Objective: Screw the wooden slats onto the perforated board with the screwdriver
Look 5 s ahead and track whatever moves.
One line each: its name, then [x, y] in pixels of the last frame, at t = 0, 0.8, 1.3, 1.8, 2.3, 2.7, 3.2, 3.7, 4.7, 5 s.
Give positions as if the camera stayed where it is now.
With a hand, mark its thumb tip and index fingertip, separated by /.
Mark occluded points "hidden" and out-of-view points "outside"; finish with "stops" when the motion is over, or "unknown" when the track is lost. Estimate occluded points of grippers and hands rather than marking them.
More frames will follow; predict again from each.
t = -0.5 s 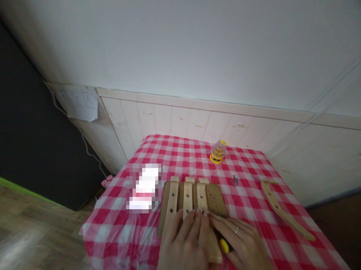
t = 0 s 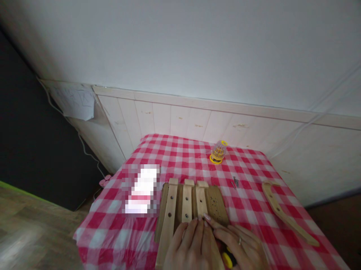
yellow and black screwdriver: [228, 259] [227, 261] [226, 260] [227, 258] [227, 260] [228, 261] [228, 263] [229, 262] [234, 182] [234, 182]
right hand: [229, 237]/[210, 232] [225, 245]/[209, 232] [225, 245]/[209, 231] [221, 261]/[207, 231] [223, 247]/[207, 230] [226, 243]/[208, 229] [229, 241]/[209, 230] [230, 239]/[209, 230] [234, 181]/[233, 181] [239, 182]/[235, 182]

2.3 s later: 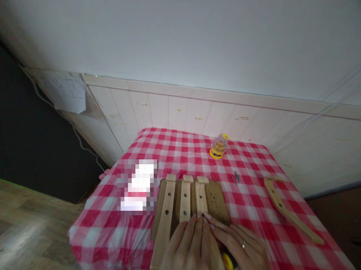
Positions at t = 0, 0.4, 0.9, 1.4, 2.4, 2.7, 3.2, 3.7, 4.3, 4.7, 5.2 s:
yellow and black screwdriver: [228, 261] [228, 262] [229, 264] [229, 263] [235, 176] [235, 177] [236, 176] [243, 177] [221, 207] stops
right hand: [224, 249]/[206, 228] [227, 243]/[207, 226] [230, 241]/[208, 228] [231, 238]/[208, 228] [235, 175]/[234, 176] [240, 176]/[236, 176] [239, 177]/[237, 178] [237, 177]/[233, 178] [219, 197]/[202, 197] [218, 200]/[199, 199] [221, 205]/[200, 197]

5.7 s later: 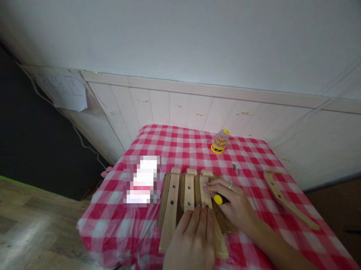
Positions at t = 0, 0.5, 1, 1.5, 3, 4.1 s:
yellow and black screwdriver: [221, 200] [221, 200] [224, 197] [220, 198] [215, 192] [209, 198]
right hand: [221, 195]/[205, 192] [222, 192]/[204, 190] [213, 186]/[205, 188] [216, 189]/[203, 190] [216, 184]/[204, 186] [210, 184]/[203, 191]

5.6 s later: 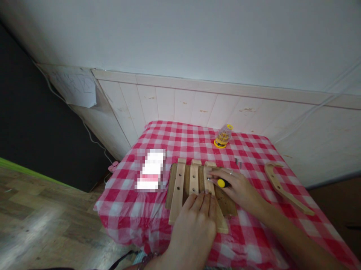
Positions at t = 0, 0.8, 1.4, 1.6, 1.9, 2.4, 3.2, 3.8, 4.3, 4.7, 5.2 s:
yellow and black screwdriver: [224, 183] [239, 164] [228, 164] [229, 162] [229, 163] [229, 163] [221, 165] [223, 165] stops
right hand: [218, 178]/[207, 176] [250, 149]/[237, 160] [235, 152]/[222, 162] [238, 150]/[225, 161] [235, 153]/[225, 160] [241, 156]/[225, 162] [229, 159]/[218, 159] [231, 160]/[219, 159] [237, 155]/[215, 156] [228, 164]/[224, 158] [228, 164]/[224, 159]

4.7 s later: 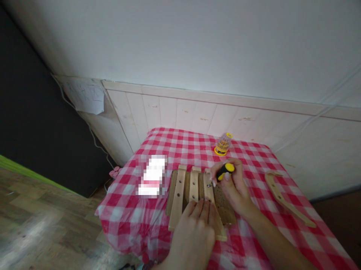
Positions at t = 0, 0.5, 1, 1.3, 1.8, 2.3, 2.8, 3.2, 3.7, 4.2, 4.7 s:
right hand: [225, 172]/[222, 167] [225, 172]/[222, 168] [231, 168]/[216, 166] [228, 172]/[224, 167] [225, 173]/[220, 168] [224, 169]/[213, 168] [233, 166]/[214, 166] [224, 169]/[222, 166] [231, 164]/[214, 169] [229, 165]/[216, 172] [232, 166]/[217, 172]

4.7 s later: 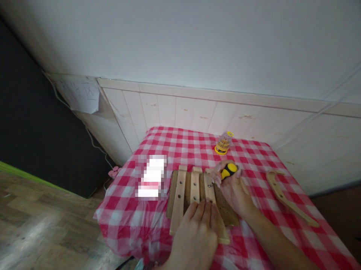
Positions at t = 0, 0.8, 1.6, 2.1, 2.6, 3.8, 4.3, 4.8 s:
right hand: [236, 166]/[219, 172] [229, 174]/[218, 168] [229, 173]/[217, 169] [232, 166]/[211, 160] [227, 173]/[224, 165] [232, 163]/[215, 162] [233, 170]/[221, 166] [223, 172]/[226, 168]

